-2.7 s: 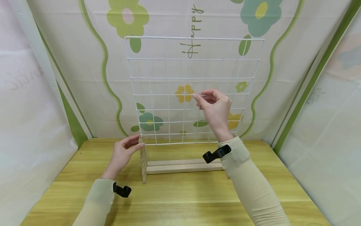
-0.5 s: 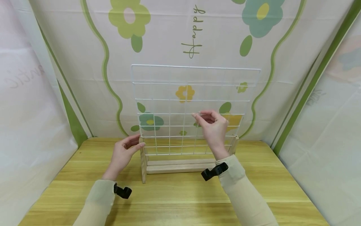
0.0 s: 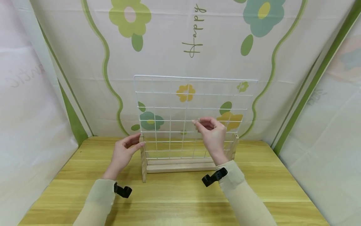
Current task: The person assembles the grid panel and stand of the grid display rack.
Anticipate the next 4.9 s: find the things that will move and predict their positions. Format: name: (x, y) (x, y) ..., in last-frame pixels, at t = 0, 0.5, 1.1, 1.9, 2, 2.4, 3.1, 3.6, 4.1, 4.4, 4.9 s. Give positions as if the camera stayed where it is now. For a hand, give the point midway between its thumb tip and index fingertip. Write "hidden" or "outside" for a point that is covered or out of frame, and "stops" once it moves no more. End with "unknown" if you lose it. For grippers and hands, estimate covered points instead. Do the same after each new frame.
white wire grid panel: (192, 122) (191, 127) (191, 129) (191, 130) (191, 130) (191, 130) (191, 130) stops
left hand: (141, 138) (141, 136) (141, 124) stops
right hand: (196, 122) (195, 127) (195, 130) (243, 125) (246, 124) (241, 119) (242, 118) (241, 118) (242, 120) (242, 121) (243, 123)

